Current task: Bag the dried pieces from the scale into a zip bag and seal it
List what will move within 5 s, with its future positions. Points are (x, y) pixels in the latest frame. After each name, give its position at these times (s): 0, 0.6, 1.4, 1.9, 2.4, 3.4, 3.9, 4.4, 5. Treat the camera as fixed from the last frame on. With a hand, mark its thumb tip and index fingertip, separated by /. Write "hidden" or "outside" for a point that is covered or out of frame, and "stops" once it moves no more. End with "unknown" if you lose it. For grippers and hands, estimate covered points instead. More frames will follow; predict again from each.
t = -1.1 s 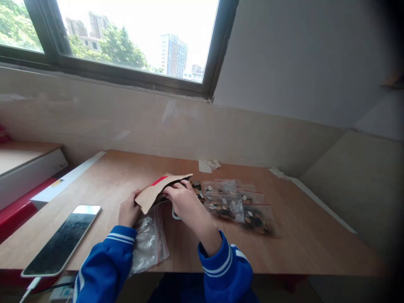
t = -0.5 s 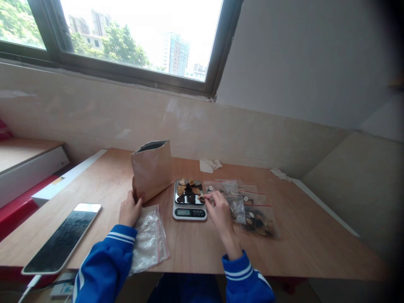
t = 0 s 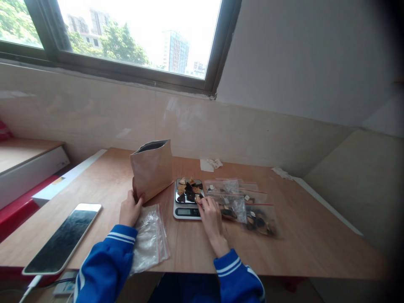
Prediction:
clear zip bag: (150, 238) (150, 238) (150, 238) (150, 238) (151, 229) (163, 202) (166, 203) (163, 200) (162, 201)
tan dried piece: (198, 199) (197, 196) (197, 196) (197, 196) (197, 196) (199, 195) (199, 195) (202, 195) (177, 183)
left hand: (143, 194)/(139, 193) (144, 194)/(139, 193) (129, 197)/(120, 191) (158, 239)/(158, 221) (164, 226)/(167, 217) (161, 198)/(164, 192) (155, 191)/(158, 188) stops
right hand: (201, 202)/(199, 204) (208, 206)/(204, 203) (212, 212)/(208, 211) (213, 213)/(209, 211) (187, 228)/(180, 227) (201, 205)/(196, 203) (199, 196)/(202, 188) (200, 196)/(201, 192) (174, 188)/(175, 176)

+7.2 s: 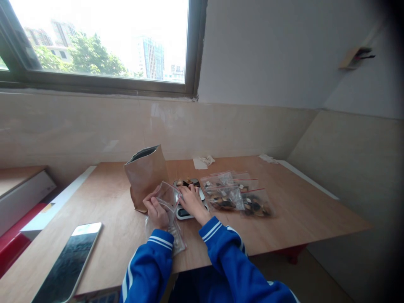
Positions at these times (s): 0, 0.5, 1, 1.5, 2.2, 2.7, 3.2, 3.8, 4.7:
dark brown dried piece: hidden hidden hidden hidden (182, 190) (182, 190) (183, 187) (185, 176) hidden
right hand: (180, 197)/(176, 190) (180, 200)/(179, 199) (179, 191)/(174, 190) (190, 195)/(187, 190) (185, 186)/(183, 183) (189, 190)/(184, 185) (185, 189)/(181, 182) (188, 182)/(185, 181) (180, 186)/(178, 181)

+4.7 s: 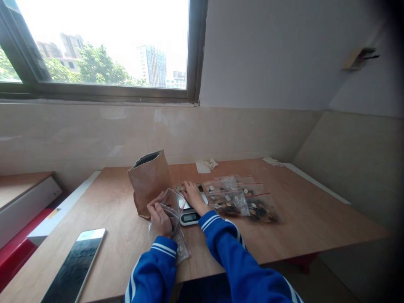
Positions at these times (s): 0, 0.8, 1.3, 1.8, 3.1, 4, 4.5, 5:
clear zip bag: (170, 215) (169, 217) (169, 216) (168, 217) (178, 219) (199, 224) (217, 225) (214, 225)
tan dried piece: (182, 188) (170, 189) hidden hidden hidden hidden hidden hidden
left hand: (157, 204)/(160, 200) (152, 204)/(155, 203) (152, 205)/(155, 204) (152, 204)/(155, 202) (162, 206)/(166, 195) (186, 209)/(184, 211) (201, 221)/(203, 221) (192, 212)/(196, 210)
right hand: (184, 191)/(181, 186) (173, 192)/(170, 187) (197, 192)/(193, 191) (170, 188)/(168, 182) (186, 215)/(186, 208) (216, 211)/(211, 213) (232, 212)/(231, 209) (237, 214)/(228, 209)

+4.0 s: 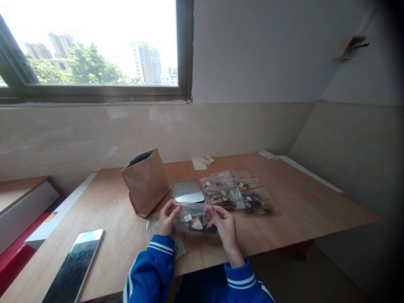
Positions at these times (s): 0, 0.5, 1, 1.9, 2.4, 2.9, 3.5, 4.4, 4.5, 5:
clear zip bag: (194, 220) (211, 220) (209, 221) (203, 220) stops
left hand: (181, 206)/(180, 209) (196, 217)/(199, 217) (187, 209)/(192, 207) (185, 207)/(185, 209) (185, 208)/(185, 212) (186, 208)/(189, 209) (186, 208)/(188, 210) (185, 207)/(186, 208) stops
right hand: (210, 207)/(206, 209) (225, 207)/(224, 204) (230, 208)/(222, 204) (225, 210)/(224, 210) (227, 209)/(224, 208) (229, 208)/(226, 208) (229, 208)/(226, 207) (225, 209)/(223, 207) stops

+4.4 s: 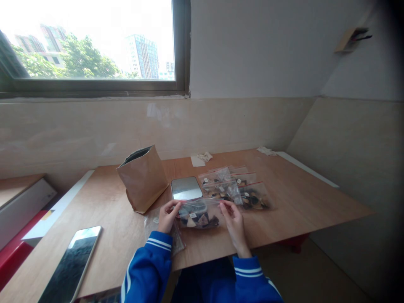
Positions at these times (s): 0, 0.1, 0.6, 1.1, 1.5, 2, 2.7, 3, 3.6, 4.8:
left hand: (182, 204)/(184, 205) (181, 204)/(184, 204) (183, 204)/(183, 205) (184, 205)/(184, 204) (184, 205)/(184, 205) (187, 206)/(185, 208) (186, 207)/(184, 207) (187, 207)/(186, 210) (187, 208)/(185, 210) (190, 210)/(188, 211)
right hand: (222, 205)/(221, 203) (220, 206)/(219, 204) (220, 206)/(219, 204) (220, 207)/(220, 205) (220, 207)/(218, 204) (217, 207)/(216, 206) (215, 208)/(214, 206) (211, 208)/(210, 206) (211, 208)/(210, 207) (207, 210)/(206, 208)

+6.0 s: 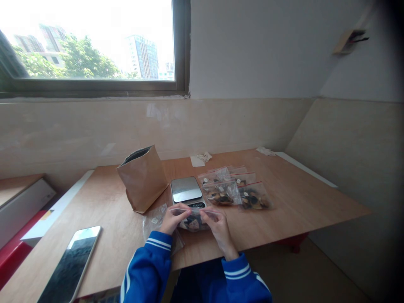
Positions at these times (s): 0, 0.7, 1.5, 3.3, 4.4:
clear zip bag: (194, 221) (193, 221) (191, 222) (192, 222) (230, 199)
left hand: (191, 211)/(189, 212) (193, 215)/(192, 214) (194, 214)/(191, 214) (166, 197)/(189, 211) (146, 196)/(127, 192)
right hand: (201, 213)/(199, 212) (199, 215)/(195, 212) (196, 214)/(195, 212) (212, 207)/(200, 213) (213, 202)/(213, 191)

